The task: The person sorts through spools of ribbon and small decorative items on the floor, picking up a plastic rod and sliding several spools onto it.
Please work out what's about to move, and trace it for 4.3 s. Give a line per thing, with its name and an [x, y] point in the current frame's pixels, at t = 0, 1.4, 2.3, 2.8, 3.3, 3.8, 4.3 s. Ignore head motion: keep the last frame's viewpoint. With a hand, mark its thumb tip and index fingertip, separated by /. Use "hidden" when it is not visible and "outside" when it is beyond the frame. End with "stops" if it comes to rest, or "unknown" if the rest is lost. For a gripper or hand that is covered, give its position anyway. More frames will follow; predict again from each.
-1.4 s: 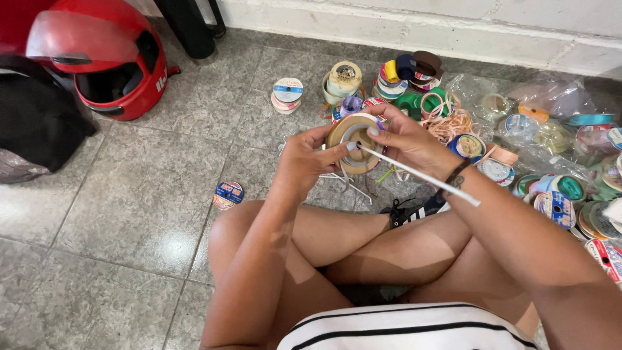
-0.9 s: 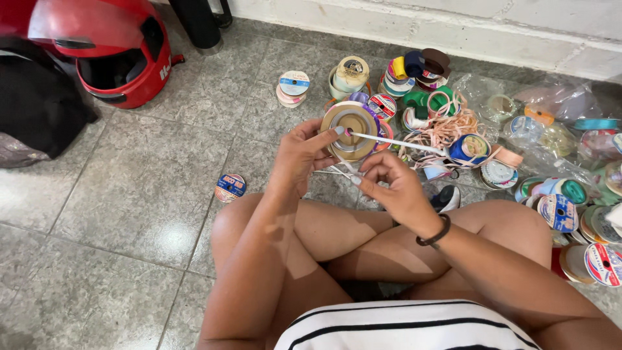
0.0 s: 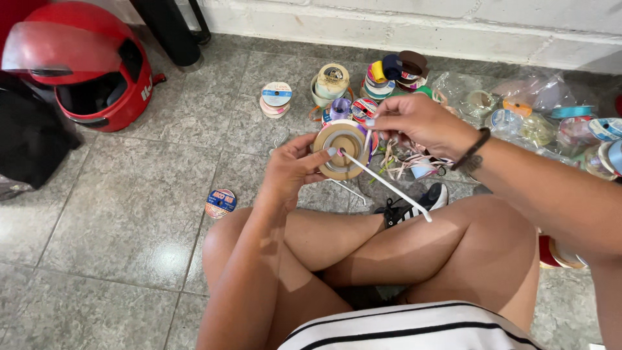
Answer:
left hand: [333, 151]/[327, 138] [341, 152]/[333, 139] [334, 153]/[335, 143] [328, 150]/[332, 142] [334, 166]/[336, 146] [334, 162]/[336, 144] [338, 168]/[336, 144]
right hand: [368, 122]/[370, 124] [343, 137]/[336, 130] [343, 143]/[330, 143] [343, 143]/[332, 139] [342, 145]/[332, 143] stops

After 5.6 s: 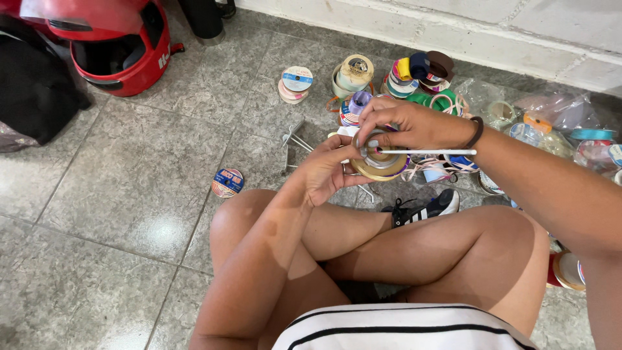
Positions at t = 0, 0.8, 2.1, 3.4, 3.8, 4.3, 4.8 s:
peach ribbon roll: hidden hidden [493, 163] [492, 162] [508, 155] stops
left hand: [364, 154]/[361, 143] [363, 151]/[357, 142] [356, 158]/[358, 144] [358, 158]/[357, 149] stops
right hand: [369, 143]/[358, 141] [371, 138]/[356, 116] [502, 174]/[485, 174] [490, 175]/[483, 169] [527, 166]/[509, 162] [489, 198]/[488, 166] [506, 177]/[507, 146]

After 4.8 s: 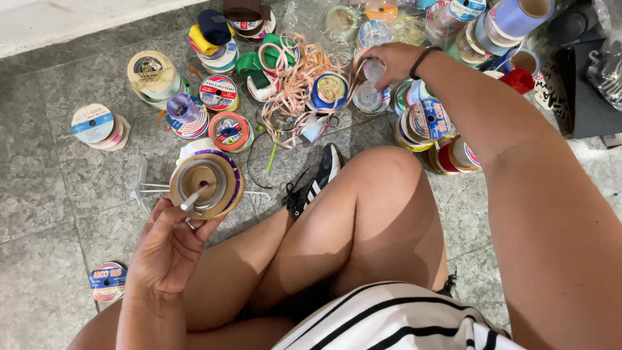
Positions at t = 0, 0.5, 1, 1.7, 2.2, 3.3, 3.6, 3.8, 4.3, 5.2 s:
white wheel of colored pins: [369, 97] [369, 97] [369, 97] [369, 97] [368, 96] [362, 108] [375, 103] [373, 101] [368, 101] [391, 62]
left hand: [189, 208]/[183, 198] [177, 209]/[177, 198] [184, 211]/[179, 187] [175, 211]/[176, 196] [173, 212]/[181, 190] [190, 213]/[188, 194] [189, 213]/[188, 196] [189, 213]/[187, 197] [188, 213]/[187, 194] [193, 216]/[186, 194]
right hand: [376, 92]/[362, 57] [368, 92]/[362, 67] [392, 86]/[371, 83] [394, 82]/[392, 75] [380, 90]/[382, 93] [383, 102]/[387, 92] [395, 100]/[402, 91] [393, 97]/[401, 86] [388, 97]/[396, 87] [402, 62]/[409, 49]

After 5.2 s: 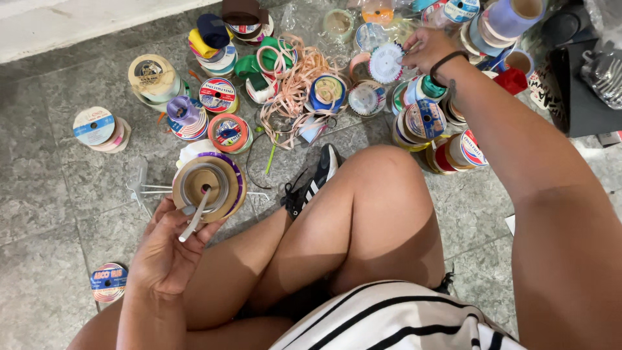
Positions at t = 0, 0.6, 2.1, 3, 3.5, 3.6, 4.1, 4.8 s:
white rod with stacked ribbon spools: [209, 188] [212, 187] [257, 194] [261, 196] [258, 196] [260, 197] [249, 195] [231, 190]
white wheel of colored pins: [387, 62] [370, 89] [236, 165] [238, 168] [235, 168] [238, 167] [293, 89] [363, 97]
left hand: [192, 215]/[186, 193] [194, 212]/[188, 189] [240, 216]/[234, 190] [245, 215]/[239, 191] [244, 216]/[239, 190] [245, 214]/[240, 188] [232, 217]/[215, 172] [215, 210]/[214, 191]
right hand: [398, 62]/[405, 50] [382, 84]/[380, 75] [215, 147]/[211, 140] [210, 169]/[203, 165] [236, 128]/[230, 124] [244, 146]/[239, 137] [300, 74]/[301, 65] [373, 81]/[373, 72]

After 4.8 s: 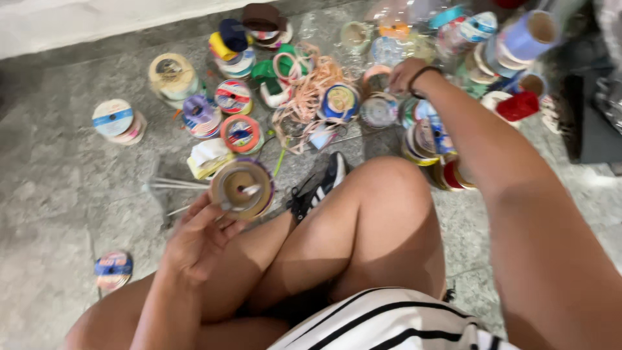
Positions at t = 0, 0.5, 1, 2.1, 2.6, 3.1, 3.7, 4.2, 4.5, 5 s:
white rod with stacked ribbon spools: [242, 190] [233, 167] [215, 164] [194, 170] [190, 166] [201, 162] stops
left hand: [225, 208]/[225, 190] [229, 183]/[220, 175] [217, 180]/[209, 169] [197, 181]/[193, 172] [204, 186]/[187, 167] [209, 187]/[192, 170] [212, 186]/[194, 168] [216, 185]/[197, 169] stops
right hand: [387, 93]/[388, 85] [289, 185]/[292, 170] [240, 190]/[248, 179] [216, 186]/[219, 181] [212, 188]/[214, 183] [237, 157]/[246, 132] [228, 157]/[238, 148] [230, 157]/[242, 146] [223, 156]/[236, 146] [222, 155]/[233, 147]

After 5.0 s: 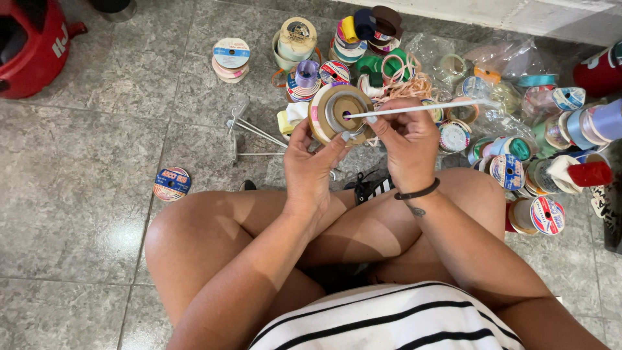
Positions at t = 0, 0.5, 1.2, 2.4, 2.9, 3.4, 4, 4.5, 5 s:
left hand: [347, 133]/[322, 114] [348, 134]/[322, 114] [344, 133]/[318, 117] [341, 134]/[315, 119] [339, 136]/[312, 122] [341, 138]/[312, 122] [339, 141]/[312, 125] [342, 137]/[314, 122] [345, 139]/[317, 126]
right hand: [370, 109]/[383, 106] [367, 115]/[379, 113] [352, 139]/[370, 117] [349, 141]/[372, 122] [346, 140]/[368, 121] [346, 140]/[368, 123] [345, 143]/[366, 124] [350, 143]/[365, 123] [357, 128]/[371, 124]

